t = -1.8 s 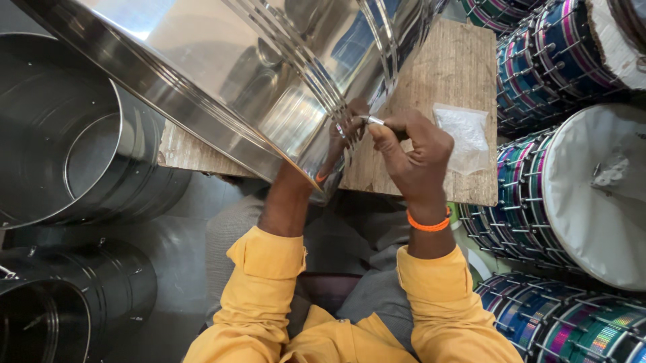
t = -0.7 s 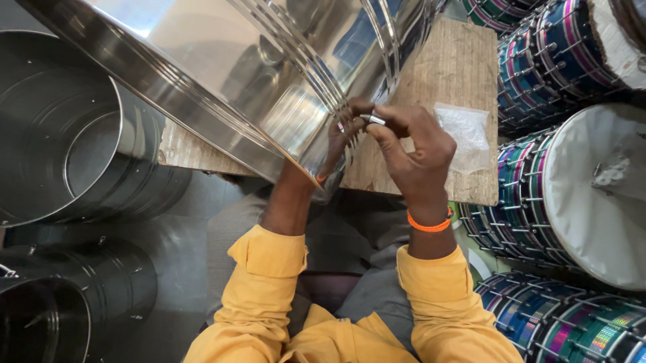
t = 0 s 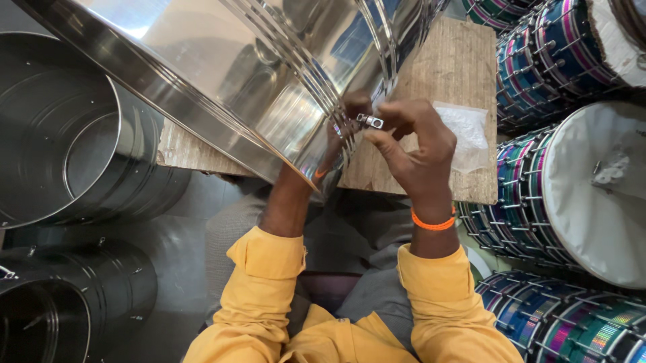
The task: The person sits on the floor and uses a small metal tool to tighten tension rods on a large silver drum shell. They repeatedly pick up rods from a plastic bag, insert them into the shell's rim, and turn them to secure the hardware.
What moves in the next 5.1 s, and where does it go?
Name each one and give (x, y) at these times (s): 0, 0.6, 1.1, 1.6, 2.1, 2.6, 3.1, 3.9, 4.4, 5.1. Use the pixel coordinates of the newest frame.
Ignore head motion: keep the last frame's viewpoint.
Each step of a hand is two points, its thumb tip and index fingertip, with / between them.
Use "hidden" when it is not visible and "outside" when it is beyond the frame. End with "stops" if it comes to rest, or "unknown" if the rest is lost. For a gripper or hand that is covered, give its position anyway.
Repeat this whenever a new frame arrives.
large silver drum shell: (256, 71) (260, 70) (260, 70) (260, 68) (259, 69) (256, 72) (257, 71) (250, 76) (273, 89) (245, 108)
small chrome lug bolt: (370, 121) (374, 121) (376, 123) (376, 121) (376, 120) (371, 122) (370, 121) (366, 118) (385, 130) (360, 125)
left hand: (362, 122)/(365, 114) (359, 126)/(367, 116) (354, 126)/(366, 108) (359, 127)/(368, 109) (364, 119)/(369, 110) (361, 125)/(366, 108) (358, 127)/(365, 109) (356, 116)/(369, 114) (351, 125)/(362, 124) (247, 98)/(258, 94)
right hand: (369, 126)/(381, 114) (372, 123)/(384, 125) (374, 126)/(385, 112) (374, 123)/(383, 112) (378, 119)/(386, 132) (367, 127)/(385, 117) (370, 127)/(379, 115) (375, 118)/(376, 135) (395, 119)/(392, 151) (358, 123)/(363, 121)

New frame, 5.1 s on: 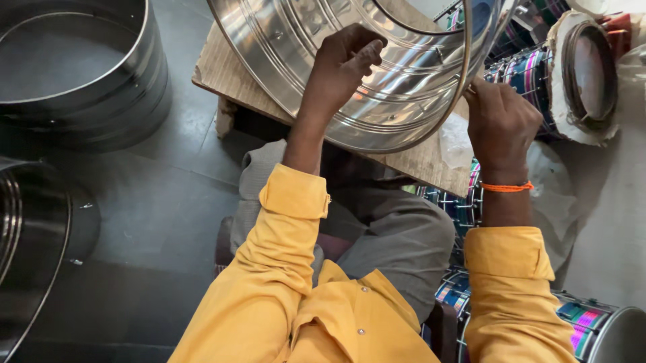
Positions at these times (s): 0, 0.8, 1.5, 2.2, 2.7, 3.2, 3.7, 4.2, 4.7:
large silver drum shell: (358, 50) (356, 49) (385, 24) outside outside outside outside outside outside
left hand: (377, 39)/(380, 40) (407, 96)/(401, 92) (382, 133)/(390, 124) (384, 132)/(387, 105) (447, 107)/(436, 85) (469, 130)/(474, 94) (483, 127)/(478, 97) (445, 157)/(402, 139) (453, 155)/(415, 128)
right hand: (468, 88)/(476, 87) (470, 87)/(467, 109) (495, 91)/(473, 102) (422, 137)/(421, 136) (480, 151)/(479, 146) (465, 139)/(466, 137) (466, 140)/(466, 136) (471, 149)/(470, 149) (488, 147)/(491, 150)

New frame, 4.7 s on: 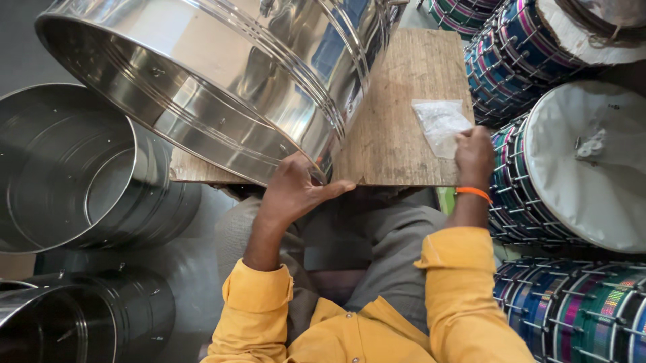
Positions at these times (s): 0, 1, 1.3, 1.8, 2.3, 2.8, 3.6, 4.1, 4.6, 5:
large silver drum shell: (227, 76) (242, 78) (242, 78) (242, 78) (242, 78) (242, 78) (251, 101) (221, 89) (232, 85) (231, 81)
small chrome lug bolt: hidden (383, 170) (365, 166) (361, 166) (364, 175) (358, 172) (389, 112) (358, 100) (351, 103) (349, 108)
left hand: (351, 189)/(314, 174) (379, 180)/(378, 163) (360, 176)/(358, 166) (348, 182)/(350, 177) (349, 186)/(347, 184) (343, 184)/(343, 184) (266, 129)/(266, 125) (275, 115)/(275, 104) (341, 115)/(340, 103) (324, 124)/(321, 111)
right hand: (458, 134)/(464, 134) (374, 167)/(386, 156) (375, 165)/(376, 157) (367, 174)/(366, 165) (366, 178)/(364, 166) (358, 178)/(357, 165) (397, 111)/(401, 101) (370, 106)/(373, 96) (356, 108)/(361, 96) (357, 113)/(359, 101)

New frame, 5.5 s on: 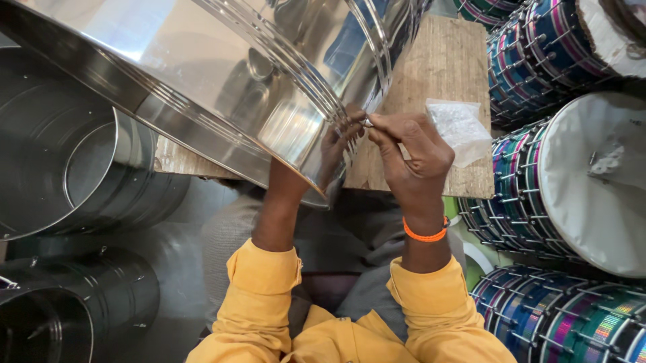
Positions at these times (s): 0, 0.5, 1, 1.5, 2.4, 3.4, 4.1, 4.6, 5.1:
large silver drum shell: (232, 81) (239, 81) (239, 83) (238, 83) (239, 86) stops
left hand: (348, 130)/(352, 112) (351, 132)/(356, 112) (325, 132)/(337, 114) (347, 132)/(354, 111) (351, 131)/(356, 109) (362, 135)/(369, 118) (366, 134)/(372, 120) (363, 132)/(370, 117) (360, 132)/(366, 116)

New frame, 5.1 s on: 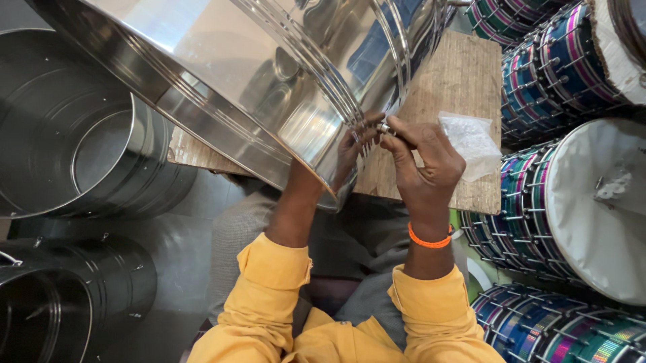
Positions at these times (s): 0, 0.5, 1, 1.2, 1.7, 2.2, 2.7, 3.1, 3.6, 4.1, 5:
large silver drum shell: (260, 81) (253, 80) (251, 68) (253, 66) (251, 70) (249, 71) (243, 71) (242, 72) (245, 72) (247, 71) (227, 81)
small chrome lug bolt: (385, 127) (380, 126) (377, 129) (378, 127) (377, 127) (377, 126) (377, 126) (376, 128) (379, 128) (378, 136) (359, 132)
left hand: (372, 135)/(379, 120) (368, 133)/(377, 116) (354, 139)/(359, 111) (356, 142)/(365, 120) (351, 151)/(352, 117) (351, 140)/(357, 113) (354, 136)/(362, 114) (347, 139)/(353, 115) (360, 136)/(365, 118) (364, 135)/(370, 123) (349, 136)/(349, 117)
right hand: (386, 135)/(394, 118) (385, 135)/(393, 117) (386, 135)/(392, 119) (386, 135)/(392, 118) (385, 134)/(391, 118) (384, 134)/(390, 120) (384, 135)/(390, 119) (384, 134)/(391, 120) (383, 137)/(391, 120) (377, 139)/(388, 128) (347, 135)/(363, 142)

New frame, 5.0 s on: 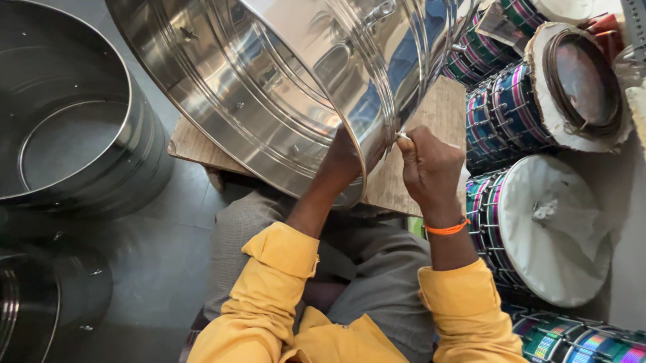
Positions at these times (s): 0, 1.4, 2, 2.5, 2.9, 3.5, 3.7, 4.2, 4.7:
large silver drum shell: (293, 81) (315, 78) (316, 92) (301, 87) (332, 90) (322, 82) (332, 90) (328, 87) (326, 86)
small chrome lug bolt: (401, 136) hidden (367, 169) (367, 169) (367, 169) hidden hidden hidden hidden
left hand: (389, 140)/(391, 124) (376, 184)/(365, 160) (351, 110)/(339, 88) (365, 159)/(341, 126) (368, 181)/(360, 147) (389, 201)/(379, 188) (393, 196)/(386, 185) (393, 194)/(380, 189) (357, 198)/(355, 187)
right hand: (397, 136)/(407, 144) (451, 149)/(436, 159) (460, 159)/(445, 168) (482, 163)/(470, 171) (467, 178)/(466, 176) (435, 173)/(438, 167) (430, 168)/(432, 171) (430, 167)/(435, 169) (455, 169)/(460, 161)

